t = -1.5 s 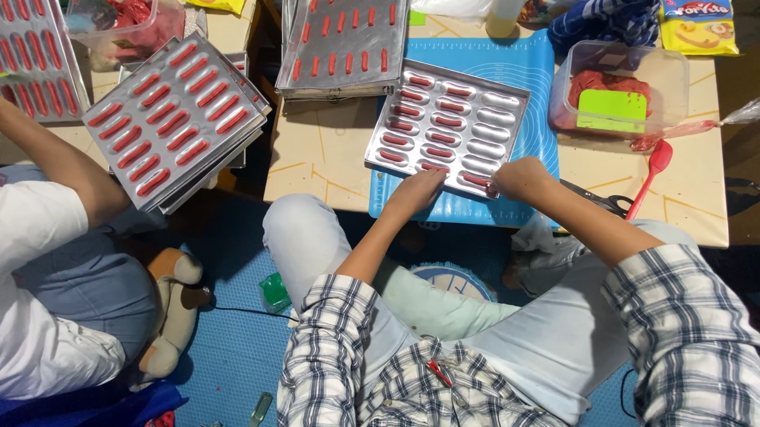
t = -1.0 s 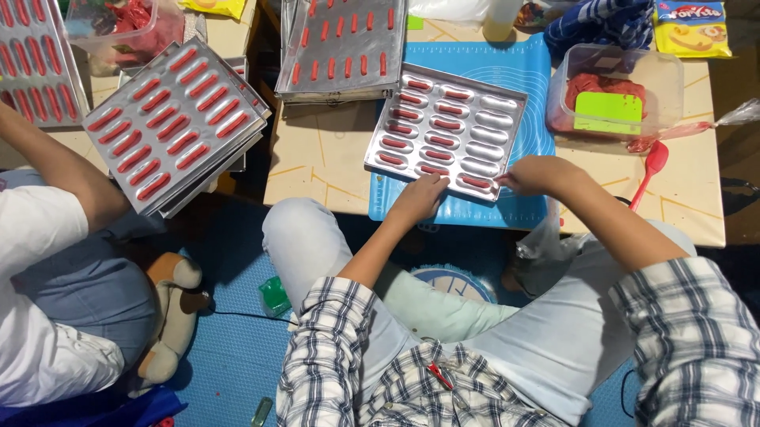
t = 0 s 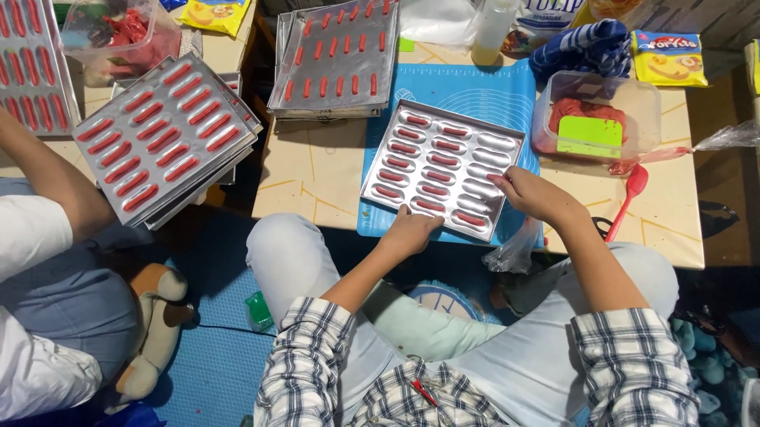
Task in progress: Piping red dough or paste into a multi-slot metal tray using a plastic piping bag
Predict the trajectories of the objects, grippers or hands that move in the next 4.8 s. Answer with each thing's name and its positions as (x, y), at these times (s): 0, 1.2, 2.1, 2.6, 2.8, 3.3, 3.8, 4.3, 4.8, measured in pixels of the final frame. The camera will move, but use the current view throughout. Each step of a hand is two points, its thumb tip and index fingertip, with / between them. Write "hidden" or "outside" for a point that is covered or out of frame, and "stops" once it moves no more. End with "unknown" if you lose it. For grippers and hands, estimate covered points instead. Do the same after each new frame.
shiny metal tray with oval slots: (443, 170) (445, 141) (446, 134) stops
clear plastic piping bag with red dough: (528, 213) (519, 212) (506, 206) (503, 204) (502, 204) (503, 203) (505, 203) stops
left hand: (420, 231)/(442, 217) (414, 203)/(423, 183) (421, 210)/(431, 190) stops
right hand: (494, 176)/(506, 187) (489, 178)/(507, 177) (472, 181)/(480, 177) (470, 175)/(478, 175) (469, 174)/(478, 175) (473, 172)/(476, 171) (471, 173)/(477, 172) (476, 178)/(481, 178) (478, 181)/(482, 181)

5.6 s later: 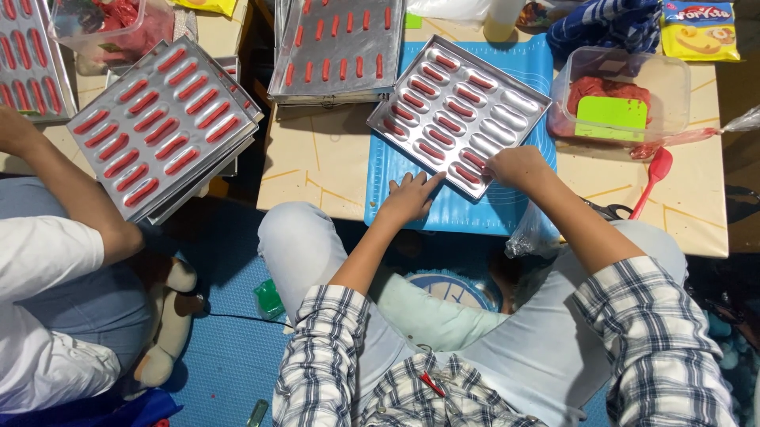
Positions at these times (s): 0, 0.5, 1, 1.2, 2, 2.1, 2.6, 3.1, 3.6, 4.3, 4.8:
clear plastic piping bag with red dough: (526, 197) (525, 196) (523, 193) (523, 192) (523, 192) (523, 192) (529, 190) (514, 183) (521, 170) (546, 164) (530, 153)
right hand: (493, 172)/(495, 171) (498, 169)/(495, 161) (496, 163)/(491, 157) (493, 163)/(489, 158) (491, 162)/(490, 158) (491, 163)/(491, 159) (496, 165)/(499, 162) (507, 152)/(508, 148) (532, 112)/(523, 120) (529, 108)/(511, 120) (531, 117)/(527, 107)

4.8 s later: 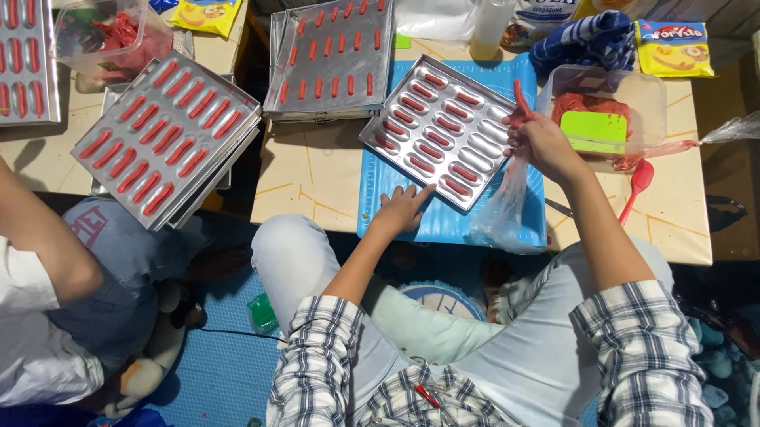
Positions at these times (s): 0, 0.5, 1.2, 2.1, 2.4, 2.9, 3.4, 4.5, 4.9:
clear plastic piping bag with red dough: (518, 164) (508, 166) (511, 157) (521, 163) (525, 161) (518, 159) (527, 162) (516, 197) (513, 196)
right hand: (518, 129)/(513, 120) (520, 126)/(513, 126) (523, 124)/(523, 114) (533, 127)/(520, 119) (536, 123)/(529, 120) (526, 130)/(515, 117) (530, 123)/(519, 120) (475, 156)/(498, 160) (470, 160)/(494, 160)

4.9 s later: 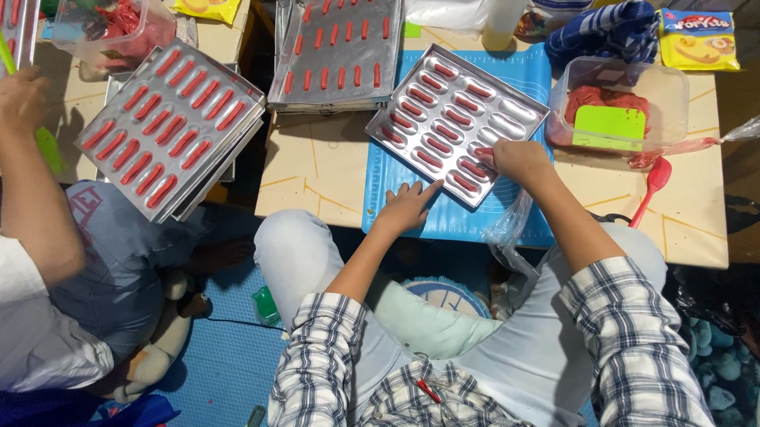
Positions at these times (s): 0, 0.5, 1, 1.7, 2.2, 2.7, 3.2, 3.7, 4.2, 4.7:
clear plastic piping bag with red dough: (522, 193) (523, 194) (524, 194) (527, 197) (529, 198) (531, 198) (531, 193) (529, 193) (526, 191) (550, 166)
right hand: (479, 155)/(504, 156) (484, 156)/(503, 160) (496, 160)/(505, 163) (496, 162)/(504, 164) (498, 163)/(505, 165) (503, 166)/(509, 165) (500, 157)/(504, 152) (500, 160)/(502, 157) (502, 161)/(501, 156) (540, 121)/(543, 114)

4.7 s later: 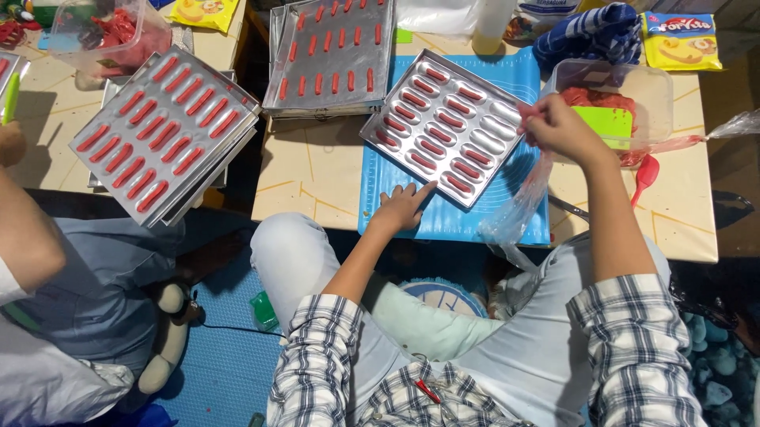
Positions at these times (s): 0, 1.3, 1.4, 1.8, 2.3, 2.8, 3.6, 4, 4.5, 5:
clear plastic piping bag with red dough: (543, 164) (526, 170) (523, 167) (516, 176) (516, 175) (519, 174) (524, 172) (526, 164) (528, 166) (526, 172)
right hand: (531, 120)/(534, 112) (504, 133)/(507, 130) (503, 127)/(506, 128) (484, 135)/(497, 134) (490, 136)/(496, 139) (495, 137)/(498, 140) (500, 137)/(501, 141) (498, 143)/(504, 130) (510, 134)/(512, 128) (501, 127)/(514, 134)

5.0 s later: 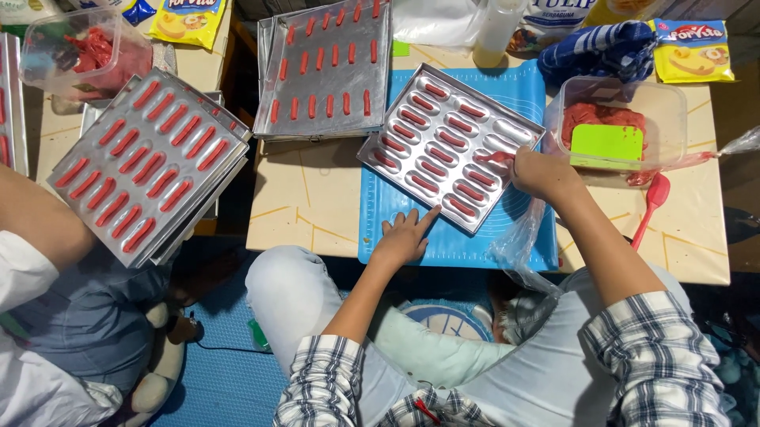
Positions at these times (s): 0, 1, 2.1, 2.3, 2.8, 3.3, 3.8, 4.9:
right hand: (509, 154)/(522, 160) (508, 157)/(521, 159) (512, 156)/(513, 157) (513, 155)/(511, 154) (513, 153)/(511, 154) (515, 159)/(511, 161) (513, 163)/(507, 164) (506, 170)/(512, 177)

